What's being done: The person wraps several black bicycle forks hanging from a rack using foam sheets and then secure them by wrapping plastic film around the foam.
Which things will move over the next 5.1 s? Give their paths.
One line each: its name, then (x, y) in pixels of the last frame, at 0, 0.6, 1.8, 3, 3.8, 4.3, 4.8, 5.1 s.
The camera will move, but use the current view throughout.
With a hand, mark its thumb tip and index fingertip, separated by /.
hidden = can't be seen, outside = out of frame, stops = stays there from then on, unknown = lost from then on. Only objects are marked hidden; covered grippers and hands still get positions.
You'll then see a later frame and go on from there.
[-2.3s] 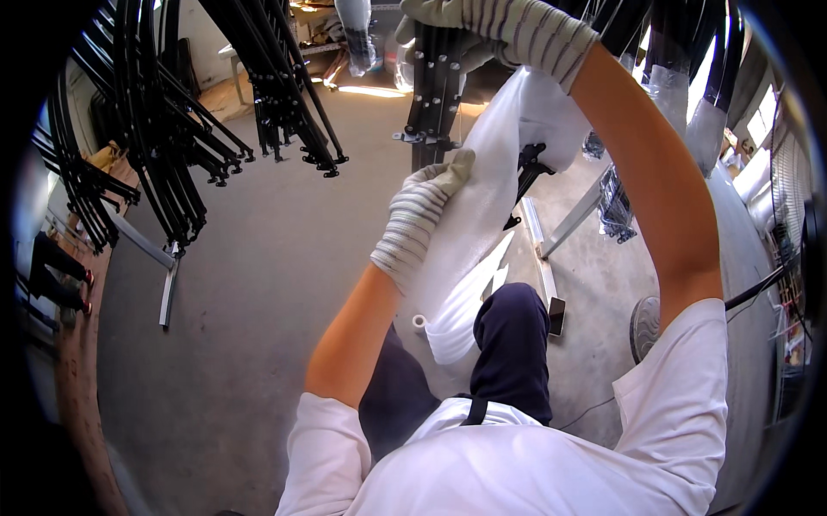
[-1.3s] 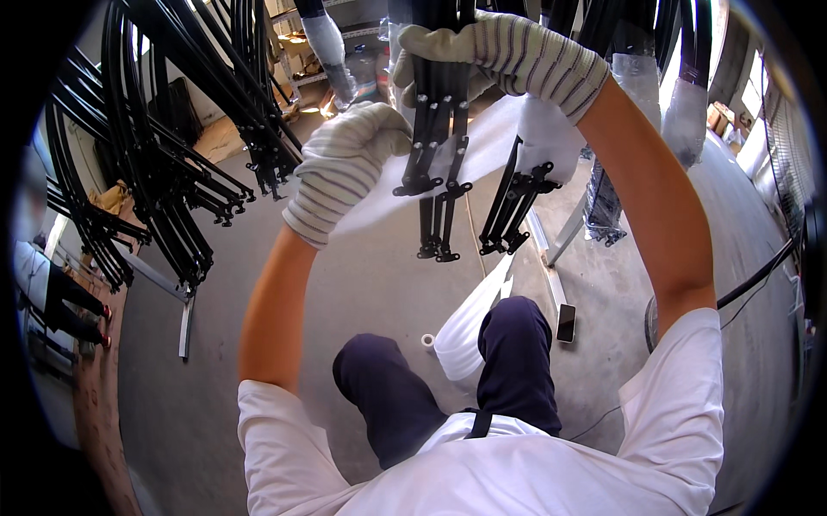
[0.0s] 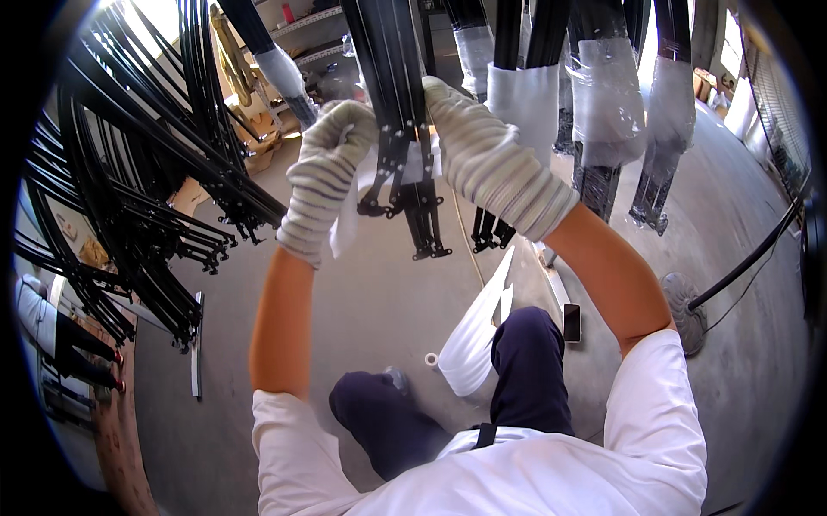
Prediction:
bundle of black bicycle forks: (398, 116) (395, 108) (433, 34) (460, 87) (447, 101) (463, 113) (500, 83) (549, 68)
white foam sheet: (433, 155) (409, 154) (452, 148) (487, 137) (464, 147) (484, 139) (525, 122) (568, 119)
left hand: (372, 123)/(379, 117) (352, 126)/(364, 130) (407, 97)/(407, 69) (390, 124)/(402, 108) (401, 180)/(399, 120) (418, 176)/(409, 118) (450, 164)/(443, 115) (456, 171)/(462, 129)
right hand: (424, 132)/(415, 106) (432, 122)/(432, 108) (446, 90)/(436, 82) (532, 115)/(485, 93) (512, 138)/(494, 119) (518, 154)/(498, 134) (575, 140)/(531, 124) (589, 139)/(546, 123)

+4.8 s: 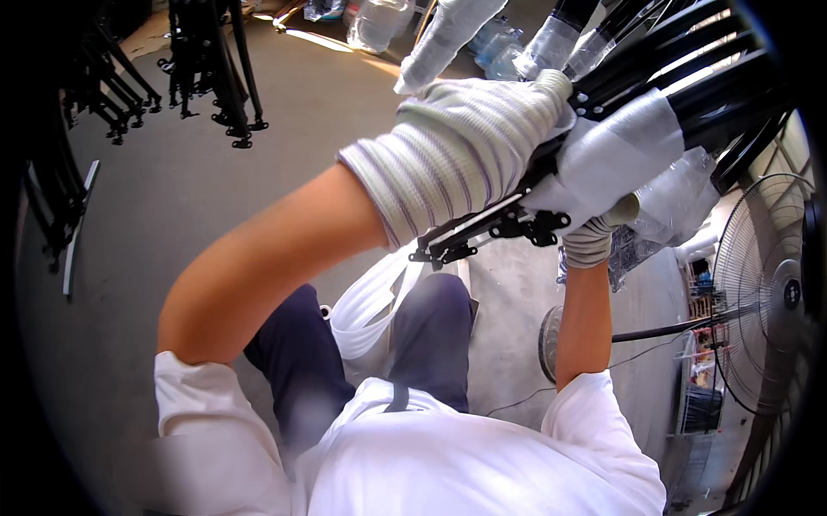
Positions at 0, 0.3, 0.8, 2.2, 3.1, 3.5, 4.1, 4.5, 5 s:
bundle of black bicycle forks: (614, 110) (667, 140) (635, 142) (545, 95) (565, 118) (560, 109) (557, 99) (582, 111) (583, 72)
white foam sheet: (610, 157) (651, 187) (632, 178) (563, 156) (575, 171) (575, 168) (553, 151) (574, 167) (546, 142)
left hand: (531, 149)/(556, 97) (523, 156)/(553, 120) (530, 138)/(566, 107) (541, 238)/(509, 124) (460, 164)/(479, 73) (480, 154)/(482, 86) (458, 194)/(466, 87) (520, 202)/(505, 87) (517, 67)/(542, 69)
right hand: (630, 197)/(583, 149) (637, 203)/(593, 156) (637, 211)/(592, 157) (511, 174)/(500, 146) (483, 200)/(475, 181) (478, 185)/(471, 167) (493, 181)/(490, 162) (530, 183)/(541, 168) (575, 175)/(573, 175)

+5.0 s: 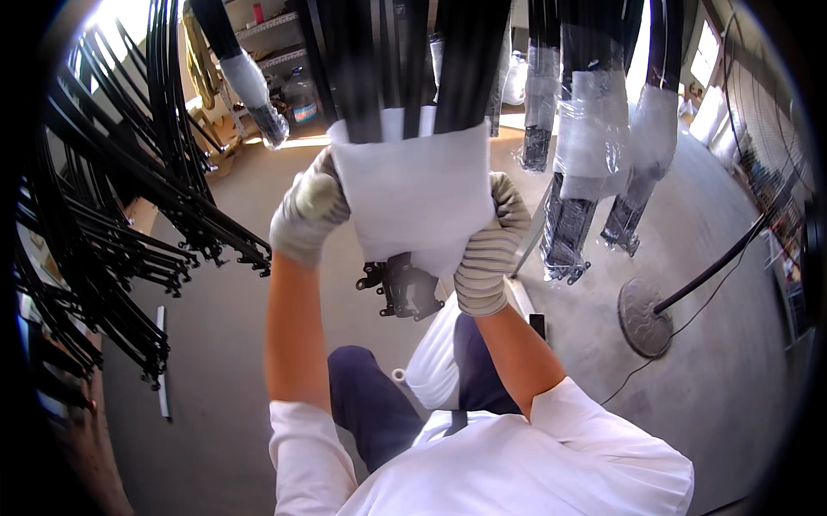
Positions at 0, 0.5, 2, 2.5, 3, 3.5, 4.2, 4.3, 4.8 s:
bundle of black bicycle forks: (411, 116) (443, 110) (326, 103) (282, 123) (348, 98) (398, 138) (406, 131) (400, 137) (453, 130)
white foam sheet: (416, 193) (445, 190) (376, 192) (350, 205) (378, 170) (408, 174) (415, 170) (414, 175) (459, 158)
left hand: (335, 177)/(379, 142) (330, 50)/(448, 55) (371, 208)/(376, 168) (359, 186)/(343, 175) (350, 216)/(347, 198) (383, 212)/(372, 163) (355, 189)/(359, 178) (350, 186)/(351, 177) (347, 206)/(366, 184)
right hand: (475, 193)/(471, 196) (483, 202)/(507, 155) (482, 198)/(468, 184) (431, 115)/(419, 108) (335, 169)/(317, 164) (421, 156)/(397, 148) (428, 92)/(399, 92) (420, 90)/(393, 91) (443, 97)/(410, 101)

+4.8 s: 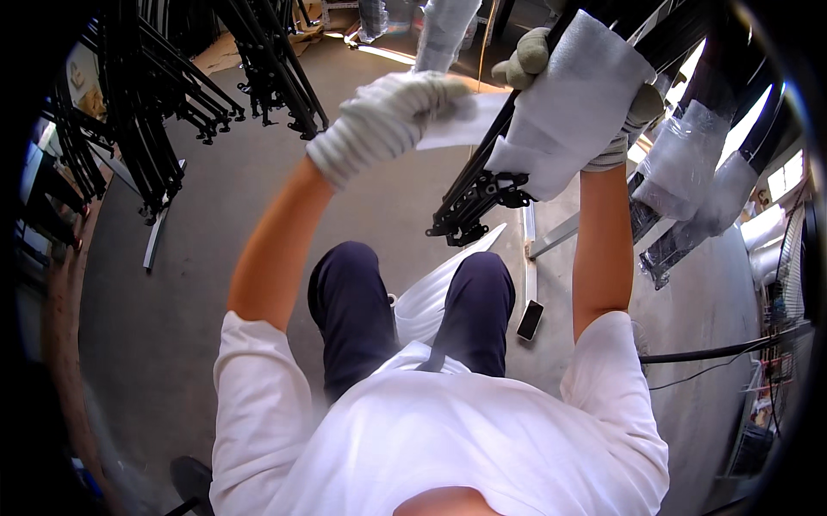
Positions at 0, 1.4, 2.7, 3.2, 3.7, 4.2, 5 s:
bundle of black bicycle forks: (569, 84) (528, 132) (540, 97) (474, 220) (532, 98) (492, 117) (462, 143)
white foam sheet: (566, 110) (534, 138) (534, 111) (531, 107) (528, 103) (495, 94) (471, 104)
left hand: (439, 101)/(468, 89) (470, 105)/(483, 94) (495, 90)/(510, 93) (497, 130)/(496, 88) (496, 139)/(495, 99) (489, 78)/(504, 76) (435, 102)/(430, 79)
right hand: (576, 52)/(539, 41) (581, 125)/(539, 110) (514, 177)/(576, 150) (506, 180)/(566, 148) (504, 173)/(567, 150) (532, 208)/(545, 171) (438, 310)/(441, 310)

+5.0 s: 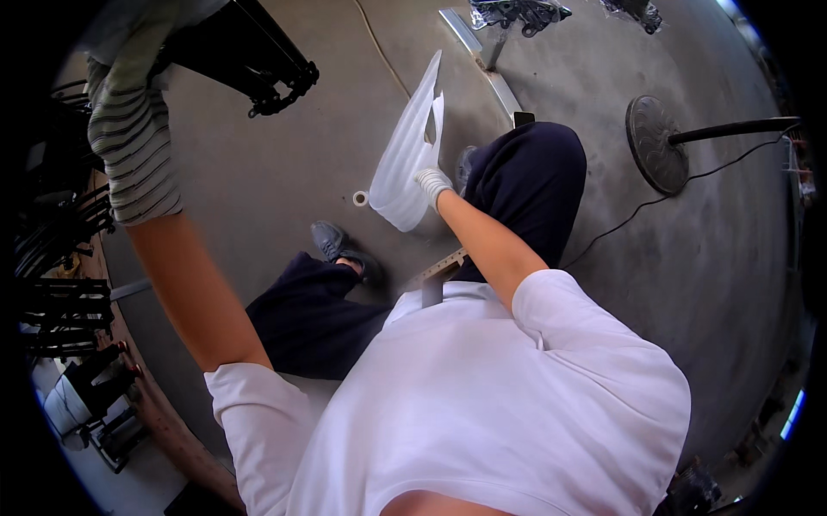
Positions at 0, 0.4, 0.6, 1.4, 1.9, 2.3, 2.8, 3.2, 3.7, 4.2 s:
white foam sheet: (181, 10) outside outside hidden outside hidden hidden hidden hidden hidden
roll of clear plastic film: (360, 199) (360, 199) (360, 199) (396, 56) hidden hidden hidden hidden hidden hidden
left hand: (124, 68)/(135, 43) (130, 83)/(136, 61) (136, 82)/(140, 59) outside outside (114, 45)/outside (102, 66)/(138, 8) unknown
right hand: (419, 177)/(424, 175) (445, 212)/(443, 211) (385, 196)/(380, 192) (463, 38)/(360, 62) unknown

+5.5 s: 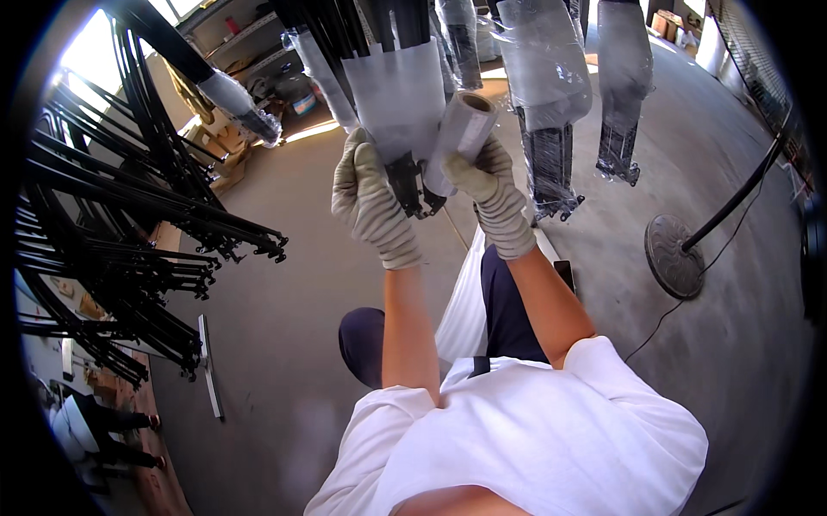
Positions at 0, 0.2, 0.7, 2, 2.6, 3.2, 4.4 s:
bundle of black bicycle forks: (388, 71) (390, 68) (379, 66) (411, 60) (534, 62) (536, 67) (403, 76)
white foam sheet: (395, 101) (396, 101) (384, 93) (423, 107) (543, 111) (536, 110) (417, 106)
roll of clear plastic film: (459, 142) (452, 137) (433, 147) (509, 158) (606, 147) (597, 153) (511, 133)
left hand: (365, 147)/(361, 136) (374, 151)/(361, 133) (436, 163)/(385, 123) (381, 157)/(381, 157) (469, 176)/(447, 125) (455, 166)/(448, 131) (328, 80)/(329, 71)
right hand: (447, 158)/(452, 123) (455, 144)/(445, 119) (429, 170)/(429, 128) (498, 197)/(508, 104) (625, 200)/(588, 117) (586, 150)/(625, 115) (545, 163)/(498, 102)

